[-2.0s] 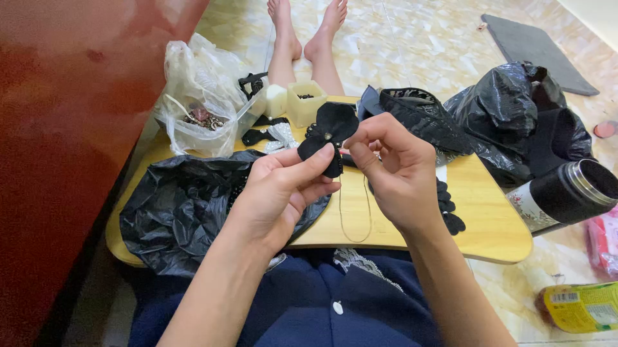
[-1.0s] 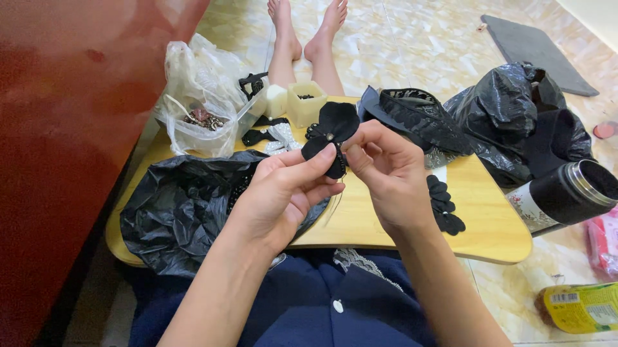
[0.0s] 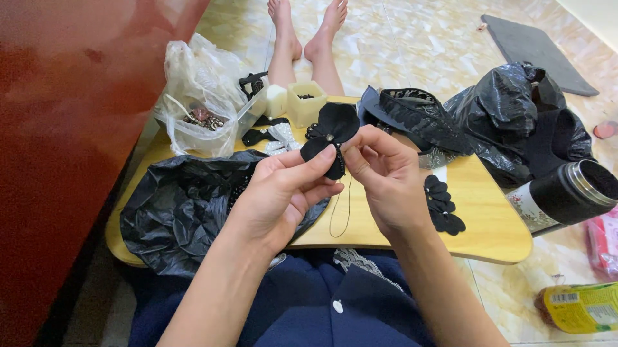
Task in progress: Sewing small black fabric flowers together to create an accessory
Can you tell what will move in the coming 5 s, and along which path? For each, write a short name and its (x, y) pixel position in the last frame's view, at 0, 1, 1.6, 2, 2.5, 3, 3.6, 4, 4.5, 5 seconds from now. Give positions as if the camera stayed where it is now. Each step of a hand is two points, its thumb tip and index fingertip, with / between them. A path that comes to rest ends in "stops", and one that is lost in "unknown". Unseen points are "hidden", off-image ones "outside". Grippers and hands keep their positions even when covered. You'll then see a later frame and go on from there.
black fabric flower accessory: (330, 137) (327, 139) (327, 146) (248, 143) (246, 139) (296, 139) (301, 141) stops
sewing needle with black thread: (341, 148) (337, 147) (329, 151) (437, 104) (425, 114) (308, 162) (314, 163) stops
left hand: (336, 150)/(338, 161) (332, 152)/(334, 162) (330, 164)/(332, 156) (251, 152)/(239, 173) (249, 150)/(240, 169) (295, 151)/(301, 152) (299, 154)/(305, 155) (299, 154)/(305, 154) (301, 154)/(307, 159) (302, 155)/(308, 160)
right hand: (341, 147)/(343, 146) (333, 148)/(337, 132) (333, 150)/(332, 149) (445, 106)/(438, 111) (428, 111)/(428, 119) (319, 165)/(311, 164) stops

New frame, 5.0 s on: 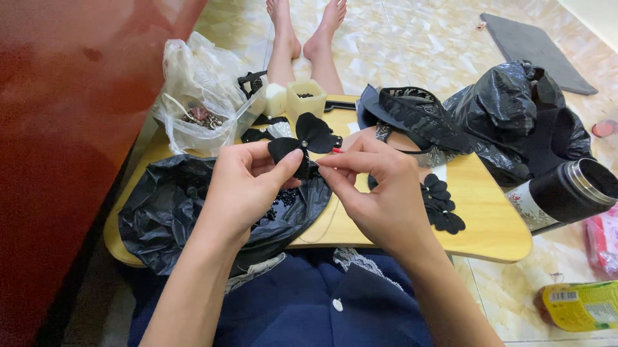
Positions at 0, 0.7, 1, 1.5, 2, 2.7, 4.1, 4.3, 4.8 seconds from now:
black fabric flower accessory: (304, 143) (305, 142) (305, 140) (312, 144) (314, 145) (316, 145) (322, 140) (335, 151) (336, 142)
sewing needle with black thread: (315, 162) (316, 162) (316, 160) (319, 159) (320, 160) (321, 158) hidden hidden (420, 130)
left hand: (301, 155)/(307, 159) (303, 156)/(308, 158) (302, 154)/(307, 155) (312, 158)/(312, 163) (312, 157)/(304, 171) (314, 158)/(306, 171) (317, 153)/(324, 150) (332, 165)/(337, 170) (328, 159)/(331, 167)
right hand: (319, 165)/(314, 164) (322, 165)/(315, 163) (322, 162)/(317, 159) (323, 164)/(320, 164) (323, 162)/(321, 164) (325, 160)/(323, 167) (355, 148)/(339, 154) (346, 153)/(331, 143) (434, 119)/(425, 130)

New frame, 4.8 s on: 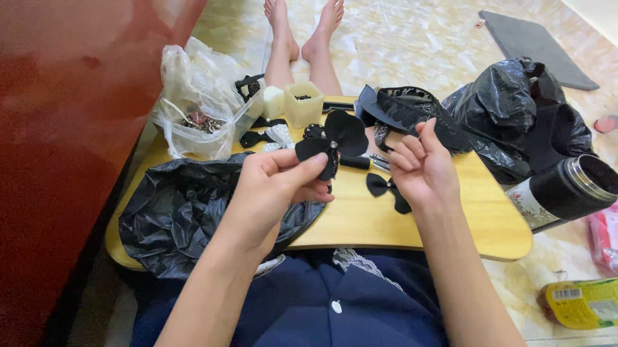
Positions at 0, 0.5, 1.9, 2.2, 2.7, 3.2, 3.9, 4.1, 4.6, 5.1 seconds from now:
black fabric flower accessory: (333, 144) (338, 155) (345, 152) (348, 152) (335, 151) stops
sewing needle with black thread: (418, 129) (425, 126) (354, 179) (353, 180) (340, 165) (339, 165) (337, 167) (344, 164) (336, 166) (336, 164)
left hand: (326, 161)/(328, 169) (327, 165)/(327, 176) (327, 153)/(326, 167) (333, 160)/(328, 168) (328, 147)/(331, 159) (331, 151)/(334, 164) (327, 153)/(329, 165) stops
right hand: (432, 119)/(423, 129) (437, 117)/(426, 130) (352, 138)/(352, 147) (357, 137)/(357, 148) (343, 165)/(343, 159) (337, 164)/(341, 156) (334, 167)/(338, 159) (352, 161)/(350, 159) (334, 165)/(338, 167) (339, 165)/(341, 169)

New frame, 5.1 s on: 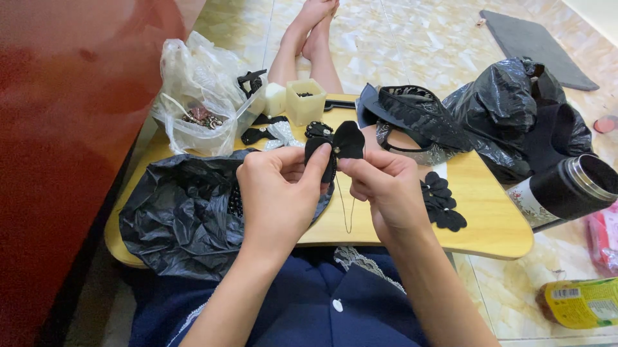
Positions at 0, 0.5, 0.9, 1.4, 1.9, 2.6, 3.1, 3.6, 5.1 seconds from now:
black fabric flower accessory: (335, 148) (314, 160) (310, 174) (345, 209) (351, 209) (345, 213) (314, 156) (327, 152) (331, 154)
sewing needle with black thread: (337, 162) (409, 132) (406, 90) (369, 93) (371, 89) (364, 93) (334, 171) (340, 169) (342, 174)
left hand: (327, 149)/(329, 157) (303, 157)/(304, 174) (309, 182)/(316, 179) (340, 216)/(343, 219) (346, 216)/(350, 221) (339, 220)/(339, 224) (308, 166)/(318, 175) (322, 165)/(331, 171) (329, 167)/(332, 176)
right hand: (340, 164)/(342, 168) (412, 130)/(391, 141) (416, 86)/(407, 90) (374, 92)/(370, 95) (371, 88)/(379, 91) (362, 93)/(378, 98) (333, 137)/(337, 162) (333, 140)/(337, 154) (339, 136)/(336, 148)

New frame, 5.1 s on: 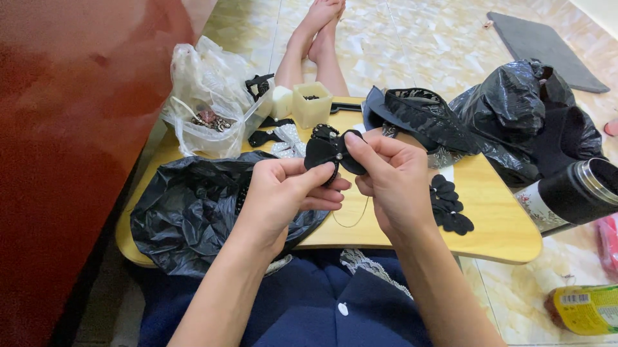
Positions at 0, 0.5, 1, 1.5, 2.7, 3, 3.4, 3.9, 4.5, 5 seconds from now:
black fabric flower accessory: (337, 155) (337, 156) (334, 160) (334, 164) (325, 160) (317, 156) (315, 160) (330, 173) (339, 184) (343, 190)
sewing needle with black thread: (348, 175) (345, 176) (341, 178) (338, 182) (342, 192) (341, 172) (325, 197) (353, 172) (362, 156) (350, 161)
left hand: (335, 168)/(338, 177) (336, 168)/(338, 177) (338, 173)/(337, 182) (335, 180)/(335, 187) (329, 165)/(326, 174) (318, 160)/(322, 170) (315, 164)/(319, 175) (330, 178)/(334, 188) (341, 187)/(343, 197) (344, 194)/(343, 206)
right hand: (345, 137)/(342, 150) (347, 136)/(344, 147) (342, 139)/(340, 152) (343, 146)/(341, 161) (348, 195)/(337, 209) (348, 170)/(341, 193) (313, 198)/(304, 184) (339, 171)/(331, 177) (361, 150)/(355, 171) (347, 156)/(341, 188)

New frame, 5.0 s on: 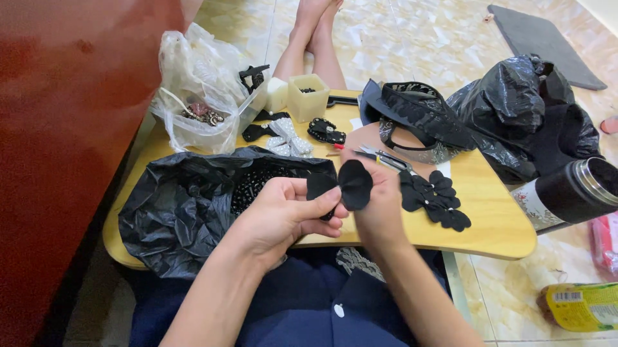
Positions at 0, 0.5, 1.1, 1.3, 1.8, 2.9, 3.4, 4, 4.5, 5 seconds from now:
black fabric flower accessory: (340, 187) (340, 186) (339, 187) (335, 185) (324, 173) (330, 170) (332, 186) (318, 187) stops
sewing needle with black thread: (348, 157) (348, 158) (348, 156) (362, 154) hidden hidden hidden hidden hidden hidden
left hand: (341, 192)/(340, 203) (342, 190)/(342, 202) (342, 191)/(340, 202) (339, 188)/(339, 200) (326, 180)/(327, 190) (332, 177)/(334, 187) (335, 193)/(335, 202) (319, 195)/(321, 204) stops
right hand: (344, 152)/(338, 184) (340, 164)/(336, 188) (343, 154)/(339, 185) (362, 147)/(354, 169) (357, 151)/(363, 185) (334, 185)/(336, 200) (332, 186)/(321, 175) (350, 164)/(350, 179) (349, 164)/(350, 179) (332, 177)/(334, 190)

